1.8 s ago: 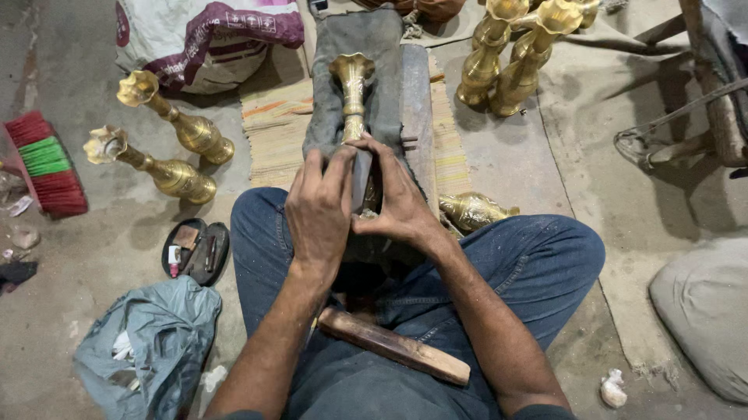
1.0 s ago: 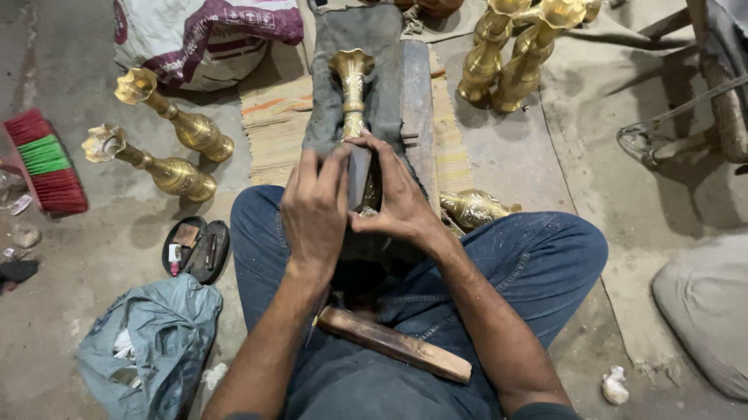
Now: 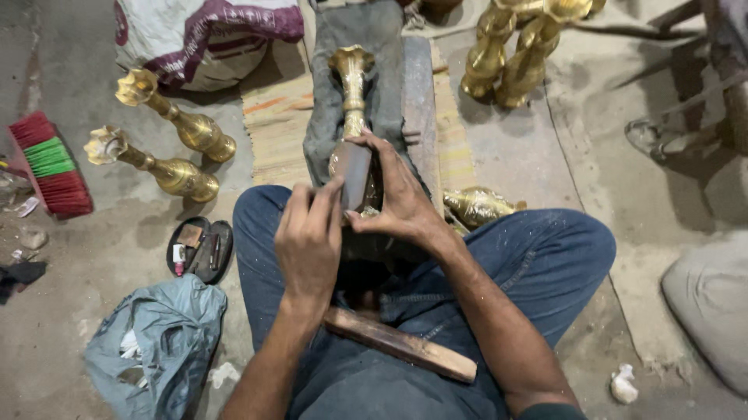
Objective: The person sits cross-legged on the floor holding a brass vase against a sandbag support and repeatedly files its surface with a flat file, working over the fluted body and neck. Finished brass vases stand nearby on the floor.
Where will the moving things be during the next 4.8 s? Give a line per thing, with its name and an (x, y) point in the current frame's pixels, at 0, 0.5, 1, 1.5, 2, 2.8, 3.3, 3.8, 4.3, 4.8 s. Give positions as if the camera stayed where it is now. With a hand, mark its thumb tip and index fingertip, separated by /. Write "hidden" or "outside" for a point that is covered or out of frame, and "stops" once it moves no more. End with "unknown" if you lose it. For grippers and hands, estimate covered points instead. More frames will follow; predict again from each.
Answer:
left hand: (340, 186)/(341, 165) (343, 184)/(341, 169) (338, 195)/(342, 168) (343, 189)/(348, 159) (343, 178)/(347, 151) (346, 176)/(350, 150) (344, 183)/(349, 156) (341, 193)/(346, 167) (341, 201)/(342, 172) (344, 203)/(346, 167)

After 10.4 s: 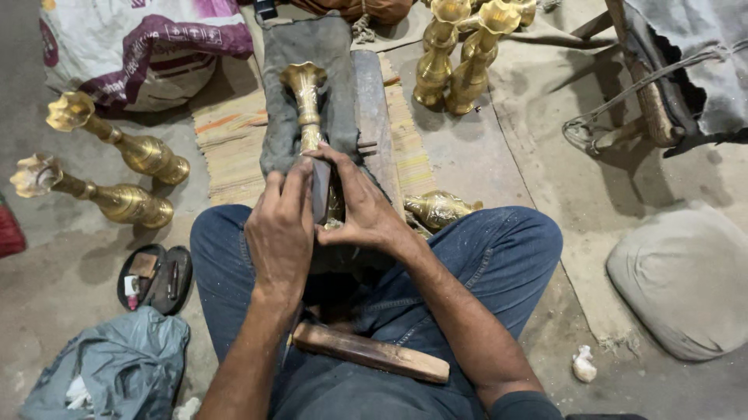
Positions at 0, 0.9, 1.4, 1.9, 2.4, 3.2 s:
left hand: (306, 194)/(303, 173) (305, 202)/(302, 173) (303, 211)/(301, 188) (305, 217)/(302, 190) (309, 213)/(307, 185) (305, 227)/(303, 200)

